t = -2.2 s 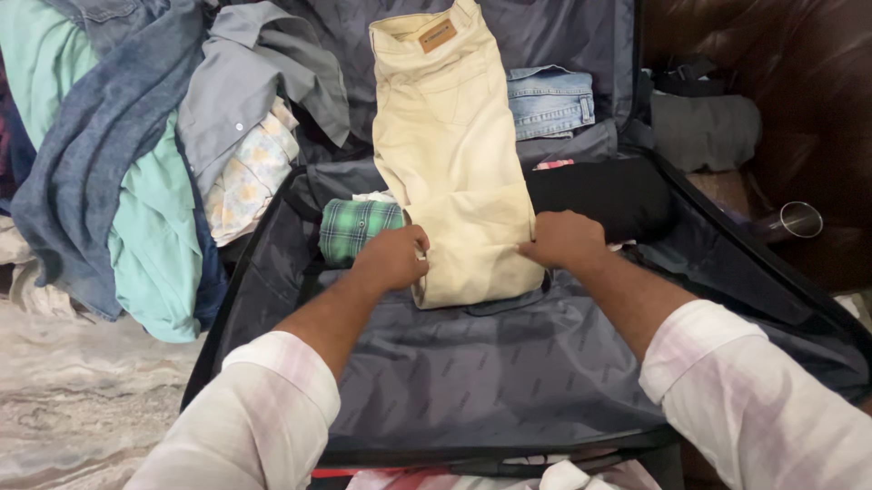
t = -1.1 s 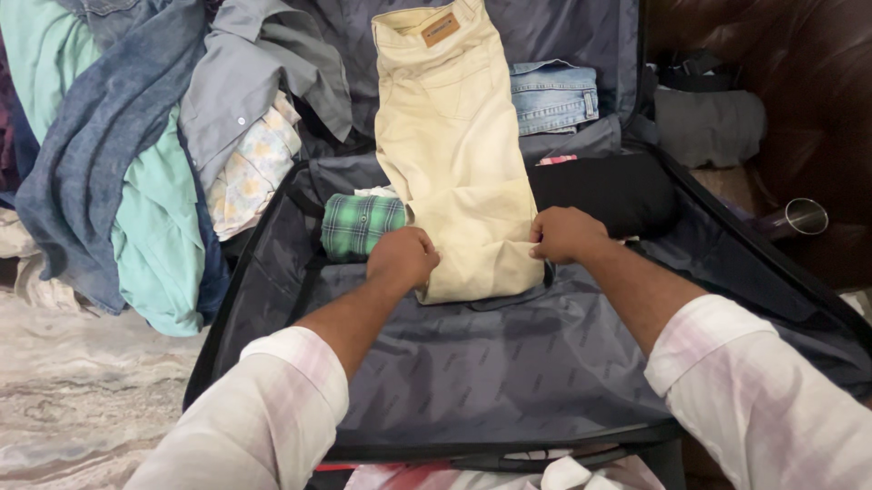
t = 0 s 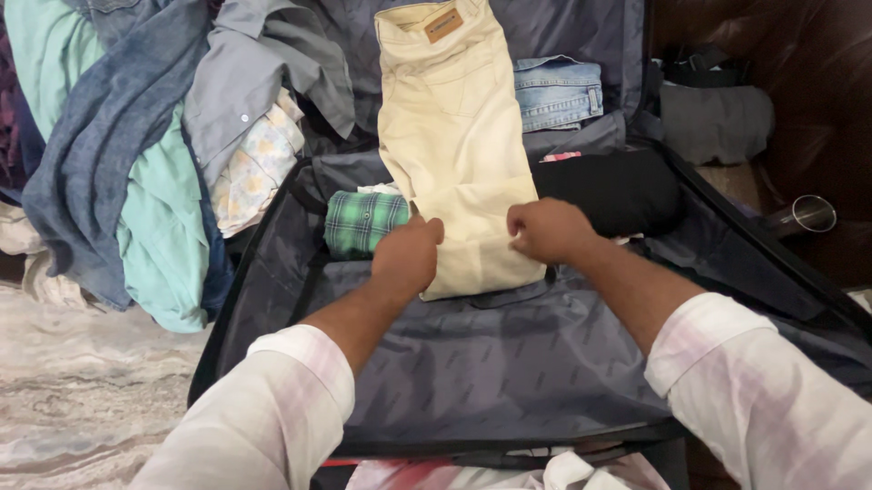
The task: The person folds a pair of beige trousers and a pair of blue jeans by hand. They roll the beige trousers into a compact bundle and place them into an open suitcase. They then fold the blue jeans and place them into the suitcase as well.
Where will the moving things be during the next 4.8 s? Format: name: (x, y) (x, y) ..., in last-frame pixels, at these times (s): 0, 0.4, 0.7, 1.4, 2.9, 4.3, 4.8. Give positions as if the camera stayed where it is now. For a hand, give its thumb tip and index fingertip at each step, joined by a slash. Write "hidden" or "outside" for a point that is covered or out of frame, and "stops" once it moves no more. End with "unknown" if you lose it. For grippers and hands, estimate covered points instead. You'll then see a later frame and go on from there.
beige trousers: (459, 152) (454, 151) (457, 151) (457, 149) (459, 156) (459, 190) (455, 178)
left hand: (426, 247)/(435, 239) (447, 288)/(442, 252) (437, 277)/(446, 254) (443, 256)/(445, 242) (467, 304)/(457, 269) (460, 323)/(468, 296) (454, 306)/(455, 305)
right hand: (514, 247)/(517, 232) (508, 278)/(502, 250) (508, 276)/(503, 248) (506, 291)/(494, 246) (503, 276)/(494, 263) (515, 371)/(478, 350) (517, 318)/(494, 307)

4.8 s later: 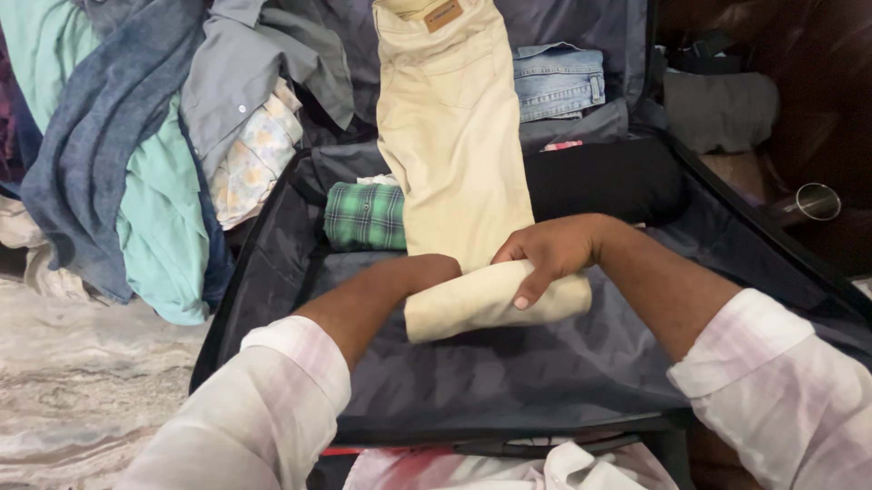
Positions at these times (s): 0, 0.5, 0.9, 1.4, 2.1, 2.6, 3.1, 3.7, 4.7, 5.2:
beige trousers: (459, 170) (459, 168) (460, 168) (459, 167) (456, 162) (459, 155) (455, 156) (460, 190) (456, 170) (465, 215)
left hand: (458, 299)/(458, 299) (455, 234)/(453, 291) (465, 280)/(454, 293) (435, 251)/(417, 287) (425, 253)/(415, 243) (446, 324)/(451, 258) (443, 294)/(452, 280) (443, 298)/(448, 291) (451, 304)/(454, 273) (467, 365)/(471, 333)
right hand: (522, 310)/(498, 300) (507, 275)/(505, 277) (506, 280)/(505, 272) (511, 276)/(508, 262) (516, 267)/(510, 231) (526, 309)/(492, 262) (523, 266)/(511, 266) (535, 286)/(516, 286) (513, 293)/(494, 264) (532, 353)/(514, 330)

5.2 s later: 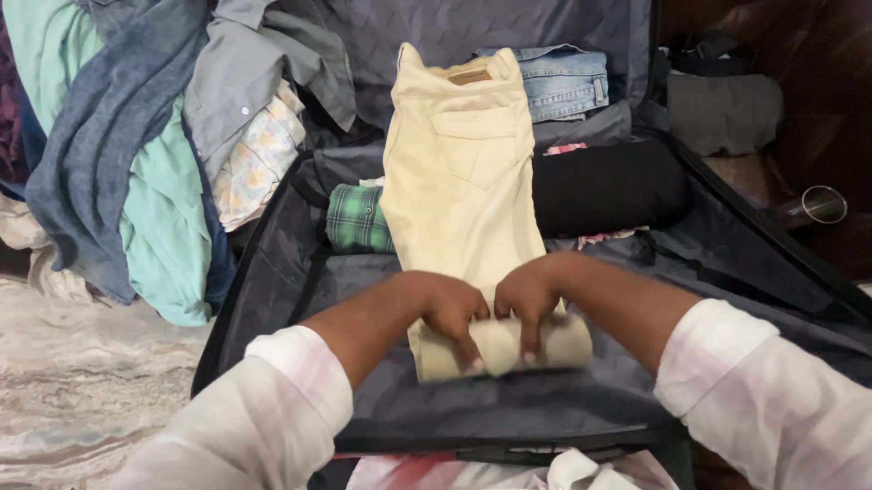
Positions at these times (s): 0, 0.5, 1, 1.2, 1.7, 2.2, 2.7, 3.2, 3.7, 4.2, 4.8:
beige trousers: (467, 218) (470, 230) (464, 239) (471, 237) (475, 234) stops
left hand: (469, 368)/(474, 336) (435, 245)/(417, 250) (392, 210)/(369, 216) (405, 205)/(400, 212) (413, 215)/(414, 225) (409, 213)/(413, 191) (421, 207)/(371, 186) (405, 226)/(363, 195) (407, 222)/(381, 204) (403, 228)/(389, 242) (425, 232)/(421, 230)
right hand: (535, 356)/(517, 332) (490, 271)/(502, 253) (512, 237)/(528, 201) (513, 241)/(514, 198) (538, 228)/(528, 214) (544, 233)/(533, 222) (545, 234)/(532, 223) (541, 235)/(534, 220) (492, 318)/(460, 276) (503, 321)/(478, 267) (501, 321)/(479, 265)

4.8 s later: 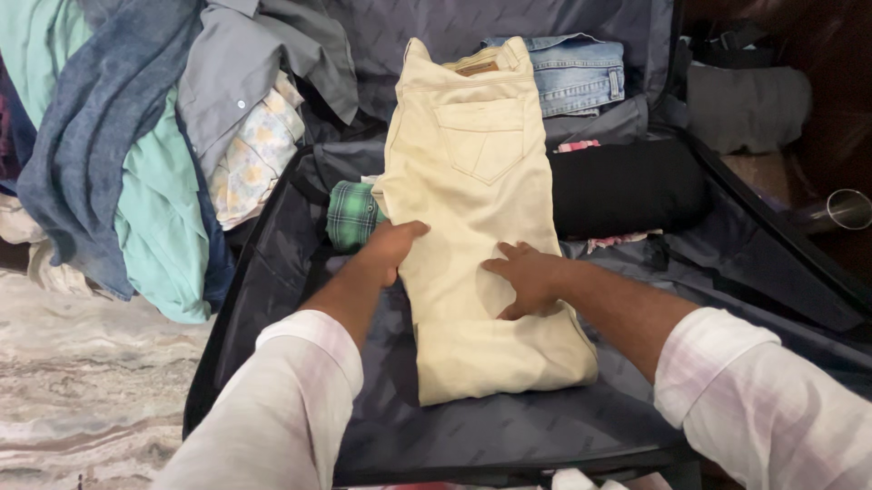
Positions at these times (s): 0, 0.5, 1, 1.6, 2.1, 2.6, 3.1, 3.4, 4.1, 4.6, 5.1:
beige trousers: (480, 226) (481, 225) (482, 225) (482, 226) (484, 226) (487, 223) (483, 219) (483, 218) (482, 207) (481, 185) (478, 184)
left hand: (428, 227)/(424, 224) (420, 248)/(388, 190) (436, 239)/(363, 200) (424, 241)/(391, 181) (423, 256)/(431, 203) (426, 270)/(439, 230) (423, 280)/(443, 236) (424, 280)/(444, 236) (424, 278)/(445, 239) (434, 240)/(448, 241) (429, 216)/(438, 241)
right hand: (505, 323)/(484, 262) (482, 320)/(461, 283) (472, 319)/(456, 296) (473, 322)/(459, 295) (483, 339)/(457, 296) (509, 377)/(450, 308) (502, 347)/(456, 311) (502, 365)/(474, 311) (501, 338)/(461, 302) (479, 294)/(467, 253) (473, 302)/(458, 242)

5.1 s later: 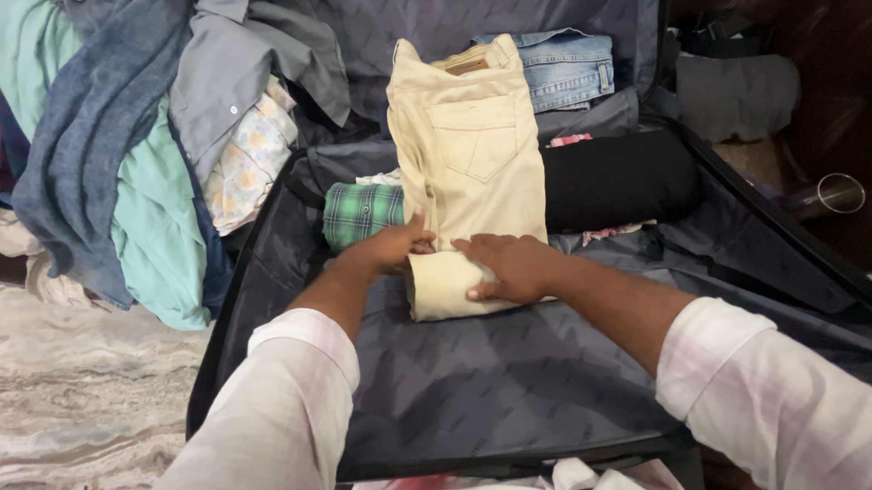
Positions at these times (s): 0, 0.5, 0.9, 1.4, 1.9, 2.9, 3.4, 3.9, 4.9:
left hand: (425, 216)/(435, 240) (441, 252)/(438, 252) (436, 268)/(431, 245) (431, 243)/(430, 247) (433, 277)/(437, 285) (441, 251)/(426, 211) (443, 267)/(430, 222) (440, 259)/(430, 224) (448, 267)/(433, 249)
right hand: (471, 299)/(455, 241) (473, 277)/(474, 239) (494, 294)/(480, 255) (496, 281)/(481, 257) (486, 270)/(487, 264) (492, 263)/(501, 244) (509, 260)/(522, 235) (520, 251)/(527, 226) (513, 260)/(514, 244)

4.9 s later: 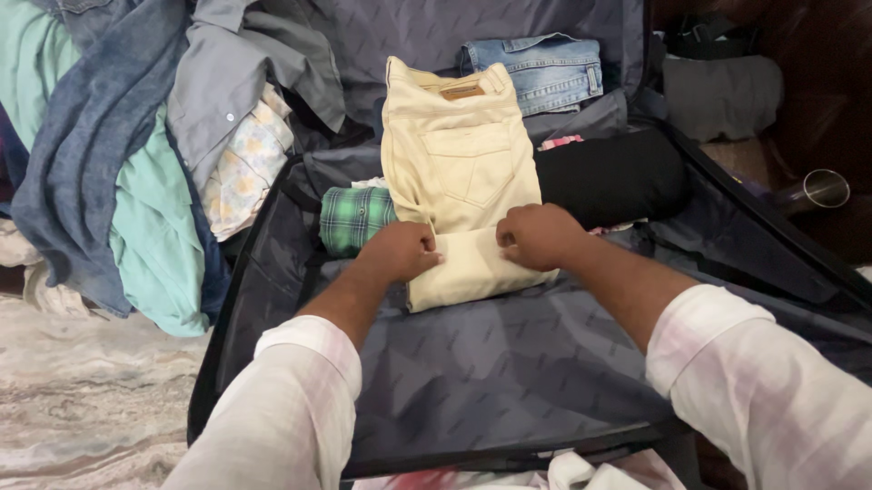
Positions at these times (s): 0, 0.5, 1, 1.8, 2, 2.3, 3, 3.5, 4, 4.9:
beige trousers: (463, 188) (462, 184) (461, 182) (468, 238) (470, 242) (468, 231) (464, 225) (480, 261) (485, 290) (471, 304)
left hand: (443, 268)/(428, 251) (451, 313)/(432, 254) (442, 276)/(441, 253) (446, 259)/(428, 268) (447, 261)/(433, 269) (439, 251)/(425, 241) (442, 315)/(435, 275) (457, 310)/(448, 299) (470, 322)/(451, 311) (423, 240)/(417, 231)
right hand: (507, 261)/(506, 245) (503, 292)/(501, 246) (514, 302)/(494, 239) (489, 257)/(505, 269) (488, 261)/(508, 270) (493, 258)/(513, 247) (494, 293)/(496, 264) (500, 293)/(509, 285) (492, 311)/(513, 287) (463, 268)/(489, 279)

